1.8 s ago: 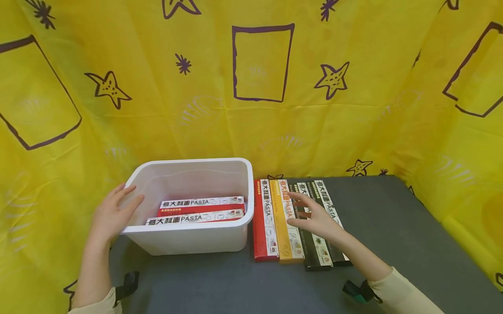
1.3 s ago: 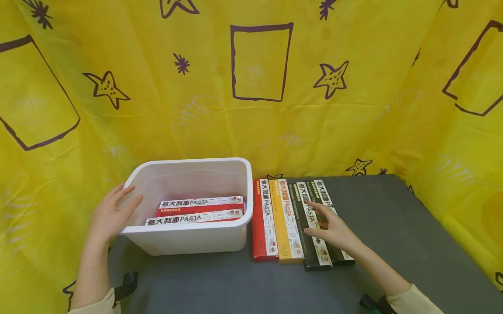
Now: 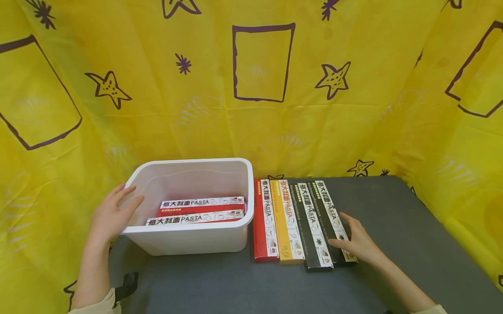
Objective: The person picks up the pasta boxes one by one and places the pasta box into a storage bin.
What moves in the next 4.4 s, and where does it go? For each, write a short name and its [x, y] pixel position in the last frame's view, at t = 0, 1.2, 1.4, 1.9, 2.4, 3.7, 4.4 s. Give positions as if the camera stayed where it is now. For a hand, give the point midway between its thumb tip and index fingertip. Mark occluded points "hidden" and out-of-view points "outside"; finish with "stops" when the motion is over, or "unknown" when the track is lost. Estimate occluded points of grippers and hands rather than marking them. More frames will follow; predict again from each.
black pasta box: [332, 220] [329, 219] [329, 219] [329, 219] [331, 218] [318, 199] [293, 184]
right hand: [334, 228] [336, 232] [336, 232] [335, 233] [340, 229] [329, 208] [306, 196]

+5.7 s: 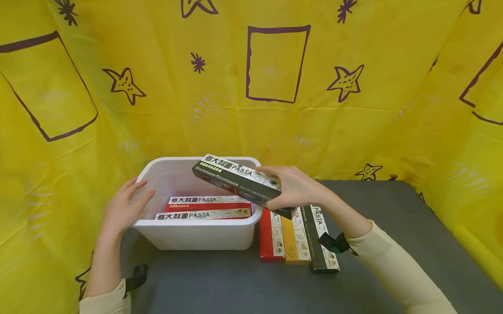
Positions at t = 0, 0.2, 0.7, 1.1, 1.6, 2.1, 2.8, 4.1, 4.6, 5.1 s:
black pasta box: [242, 183] [235, 185] [224, 192] [212, 195] [207, 199] stops
right hand: [257, 187] [249, 186] [232, 191] [221, 192] [231, 178] [271, 186] [310, 218] [318, 249] stops

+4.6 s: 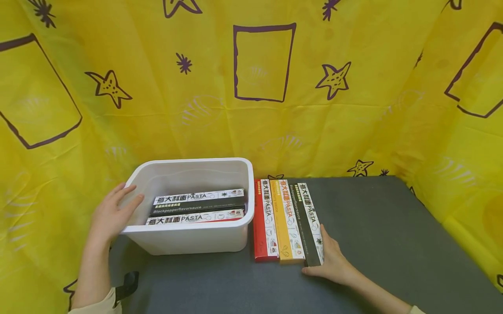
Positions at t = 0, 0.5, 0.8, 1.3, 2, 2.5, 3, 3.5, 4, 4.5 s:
black pasta box: [307, 222] [308, 222] [311, 221] [312, 219] [314, 211] [311, 199] [302, 186] [284, 179] [260, 179] [236, 185]
right hand: [311, 248] [313, 247] [315, 244] [319, 240] [323, 230] [322, 217] [314, 204] [301, 195] [281, 189] [259, 186]

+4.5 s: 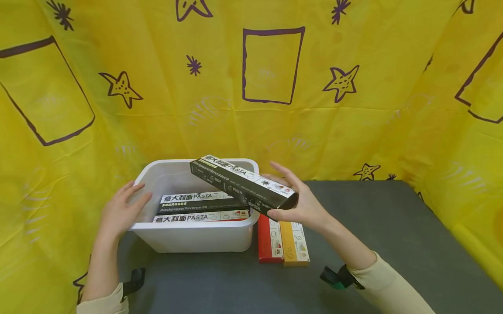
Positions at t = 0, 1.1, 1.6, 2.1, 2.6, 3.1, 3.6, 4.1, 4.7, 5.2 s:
black pasta box: [242, 185] [201, 211] [197, 205] stops
yellow pasta box: [294, 237] [294, 237] [294, 237] [294, 237] [294, 237] [294, 237] [294, 237] [288, 217] stops
right hand: [266, 187] [226, 179] [243, 181] [258, 189] [278, 197] [285, 216] [289, 234] [291, 243] [287, 247] [288, 245]

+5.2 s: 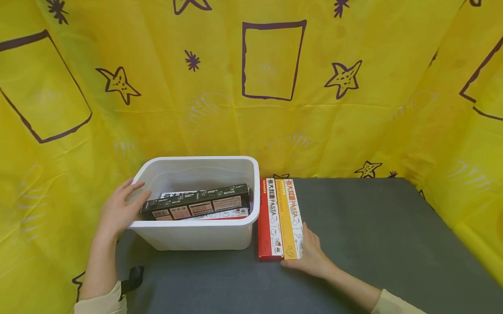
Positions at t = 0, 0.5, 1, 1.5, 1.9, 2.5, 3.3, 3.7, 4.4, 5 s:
yellow pasta box: [288, 218] [292, 217] [295, 215] [299, 211] [303, 206] [307, 190] [293, 176] [275, 175] [253, 181] [242, 182]
right hand: [288, 244] [288, 241] [299, 236] [305, 229] [312, 222] [320, 208] [312, 194] [298, 190] [279, 190] [266, 186]

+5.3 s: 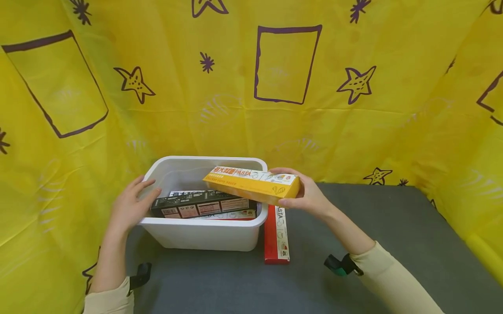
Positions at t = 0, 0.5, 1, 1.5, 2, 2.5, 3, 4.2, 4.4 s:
yellow pasta box: [251, 184] [252, 186] [252, 191] [248, 188] [246, 178] [251, 179] [249, 193] [210, 193] [210, 193]
right hand: [271, 187] [274, 190] [276, 196] [272, 189] [266, 174] [274, 175] [272, 184] [267, 184] [274, 193]

